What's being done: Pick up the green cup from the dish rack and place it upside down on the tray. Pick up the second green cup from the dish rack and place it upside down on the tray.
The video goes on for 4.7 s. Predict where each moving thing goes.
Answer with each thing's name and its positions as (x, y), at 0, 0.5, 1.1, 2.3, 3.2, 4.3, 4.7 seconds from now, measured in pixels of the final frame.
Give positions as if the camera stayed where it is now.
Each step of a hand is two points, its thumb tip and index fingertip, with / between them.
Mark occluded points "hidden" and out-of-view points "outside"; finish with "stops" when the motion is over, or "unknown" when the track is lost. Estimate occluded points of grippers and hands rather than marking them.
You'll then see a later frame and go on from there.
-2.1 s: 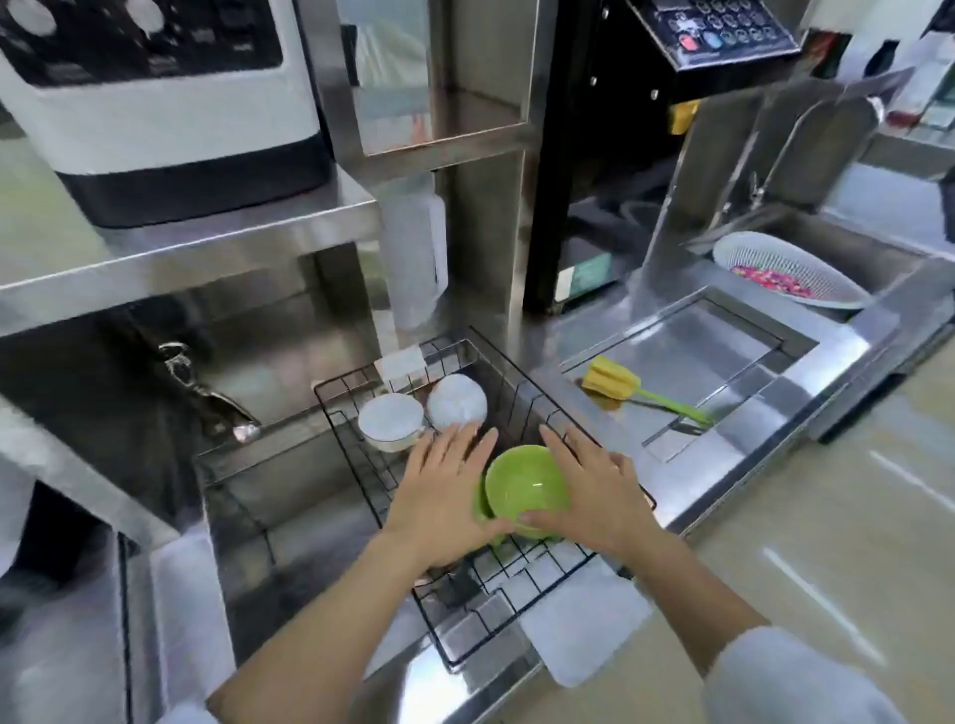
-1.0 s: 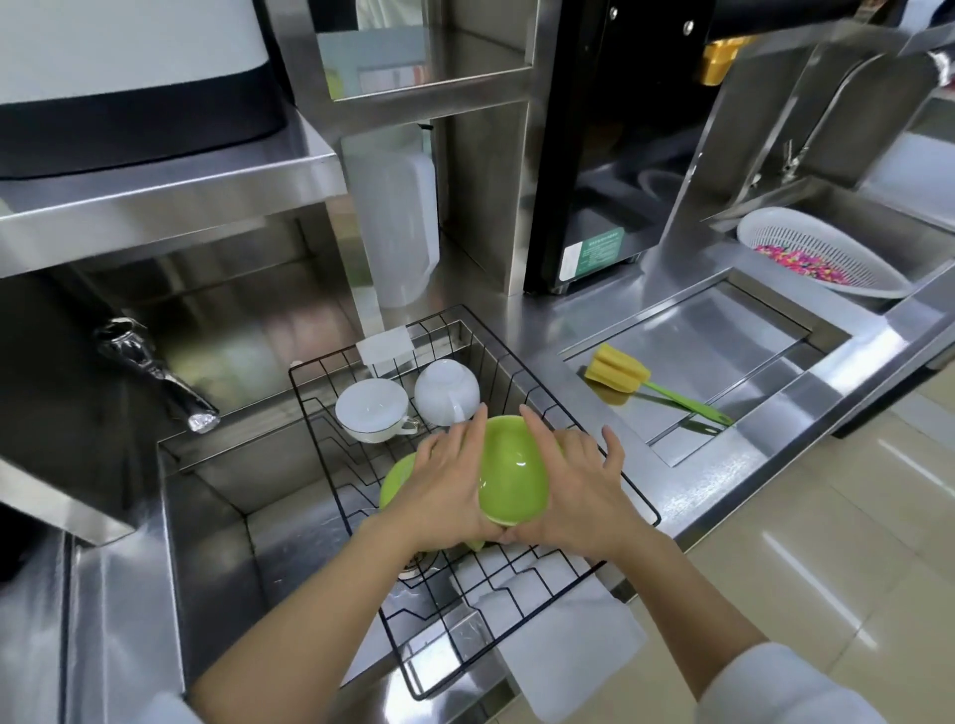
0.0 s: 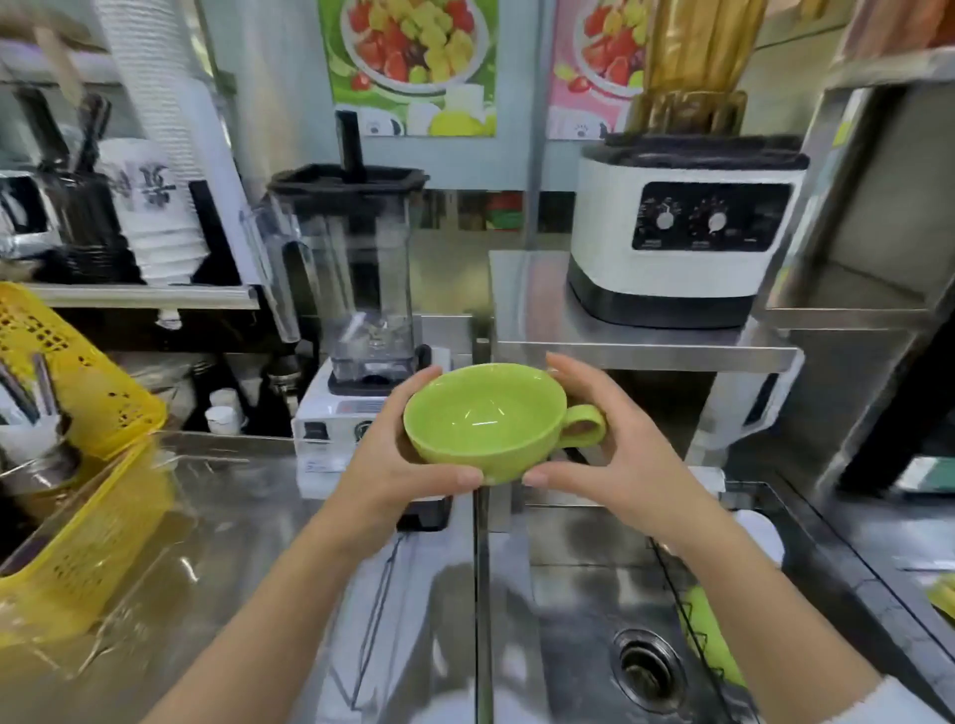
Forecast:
green cup: (488, 421) (166, 447) (187, 487) (167, 476) hidden hidden hidden
green cup: (710, 636) (710, 636) (710, 636) (710, 636) (710, 636) (757, 616) (745, 510)
left hand: (487, 499)/(456, 380) (102, 412)/(177, 418) (198, 523)/(157, 437) (180, 478)/(148, 426) (654, 501)/(624, 443) (754, 672)/(719, 577) (743, 575)/(705, 459)
right hand: (515, 488)/(538, 357) (184, 441)/(221, 419) (239, 447)/(246, 492) (215, 447)/(254, 446) (656, 510)/(689, 443) (736, 671)/(762, 575) (717, 567)/(750, 469)

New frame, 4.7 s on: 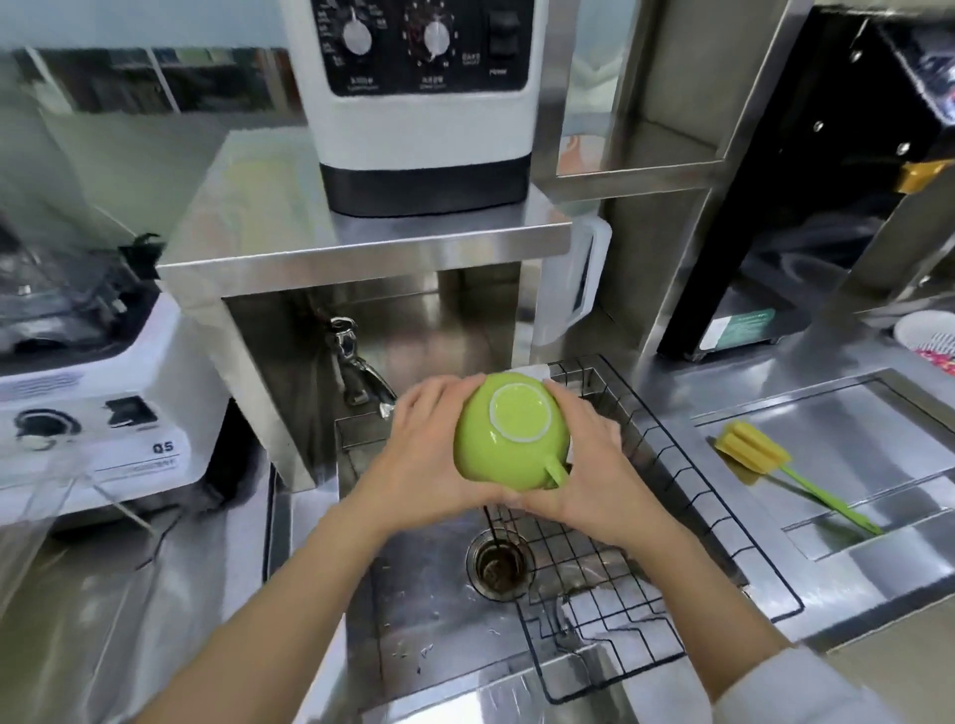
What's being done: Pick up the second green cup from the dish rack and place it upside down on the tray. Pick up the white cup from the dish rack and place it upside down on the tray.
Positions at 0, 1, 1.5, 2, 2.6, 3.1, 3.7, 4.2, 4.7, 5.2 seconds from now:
green cup: (512, 433) outside outside outside stops
white cup with gold trim: (507, 433) (507, 433) (507, 433) (507, 433) (507, 433) (518, 429) (519, 408) (447, 406) (96, 447) outside
left hand: (523, 499)/(490, 373) outside outside outside (513, 444)/(484, 398) (512, 456)/(504, 389) (530, 447)/(514, 387) (451, 420)/(436, 380) (11, 402)/(129, 401) outside
right hand: (496, 498)/(534, 376) outside outside outside (501, 456)/(515, 387) (508, 454)/(521, 407) (510, 444)/(539, 375) (457, 412)/(469, 364) (162, 533)/(105, 361) outside

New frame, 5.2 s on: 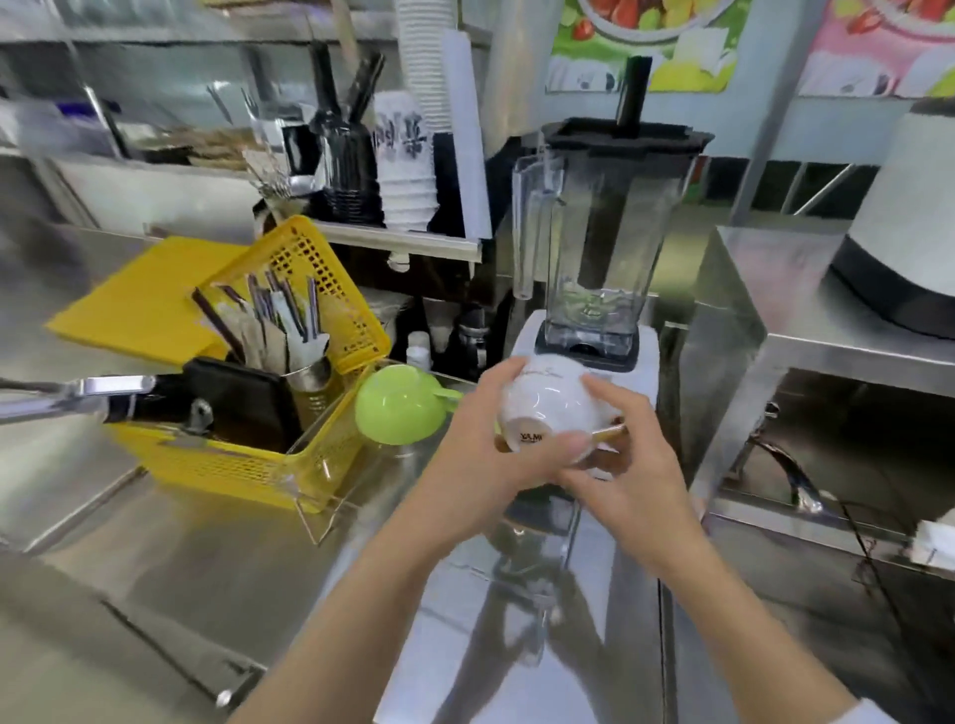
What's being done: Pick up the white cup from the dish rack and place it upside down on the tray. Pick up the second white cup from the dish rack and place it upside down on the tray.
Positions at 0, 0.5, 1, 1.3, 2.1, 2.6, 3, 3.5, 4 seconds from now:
white cup with gold trim: (548, 408) (396, 442) (371, 458) (364, 462) hidden hidden hidden hidden hidden
plain white cup: outside outside outside outside outside outside outside outside (951, 542)
left hand: (592, 443)/(557, 355) (421, 489)/(386, 401) (381, 508)/(374, 456) (368, 506)/(370, 428) outside/(925, 487) outside outside outside outside
right hand: (536, 472)/(576, 385) (372, 485)/(410, 418) (353, 475)/(388, 458) (362, 478)/(398, 450) (889, 558)/(933, 487) outside outside outside outside

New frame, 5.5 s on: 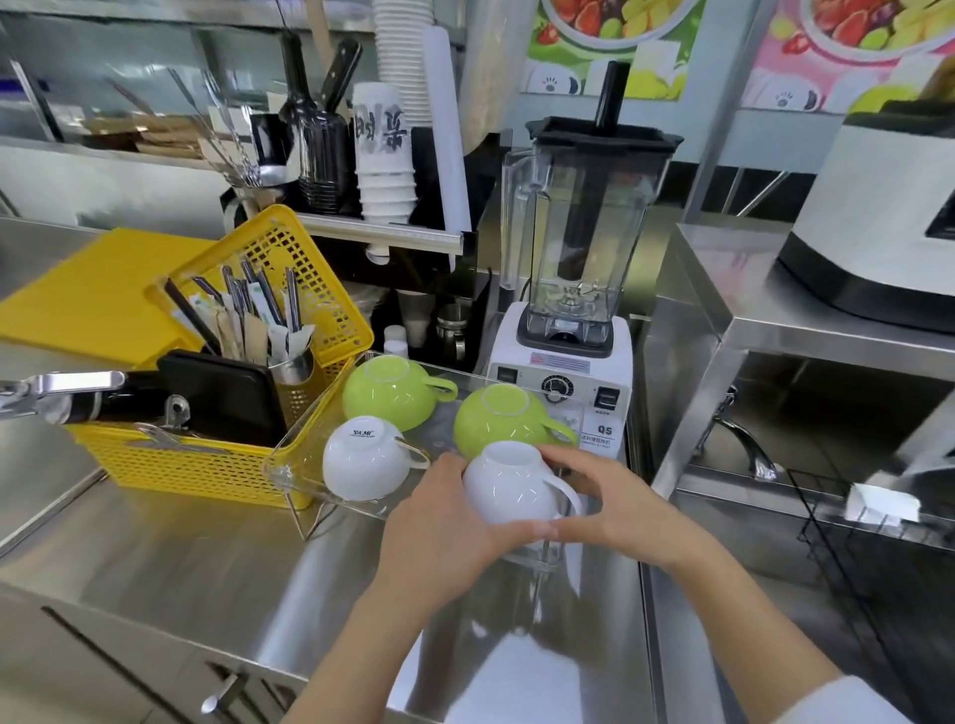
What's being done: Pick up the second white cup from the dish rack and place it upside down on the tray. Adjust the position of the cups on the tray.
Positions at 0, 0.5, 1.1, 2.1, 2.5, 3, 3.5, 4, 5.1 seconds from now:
green cup: (503, 419) (503, 419) (503, 419) (516, 423) (510, 419) (480, 417) stops
plain white cup: (510, 485) (508, 486) (498, 495) (494, 498) (494, 498) (497, 496) (494, 496) (485, 504) (485, 504)
left hand: (557, 525)/(482, 474) (557, 530)/(474, 480) (551, 544)/(446, 445) (518, 428)/(518, 383) (519, 417)/(524, 392) (505, 498)/(520, 439) (496, 483)/(500, 428) (389, 474)/(371, 398) (370, 380)/(370, 348)
right hand: (528, 533)/(517, 448) (528, 538)/(516, 444) (541, 519)/(532, 445) (564, 423)/(560, 419) (569, 430)/(564, 430) (549, 503)/(550, 491) (553, 479)/(552, 458) (442, 432)/(451, 442) (434, 393)/(434, 402)

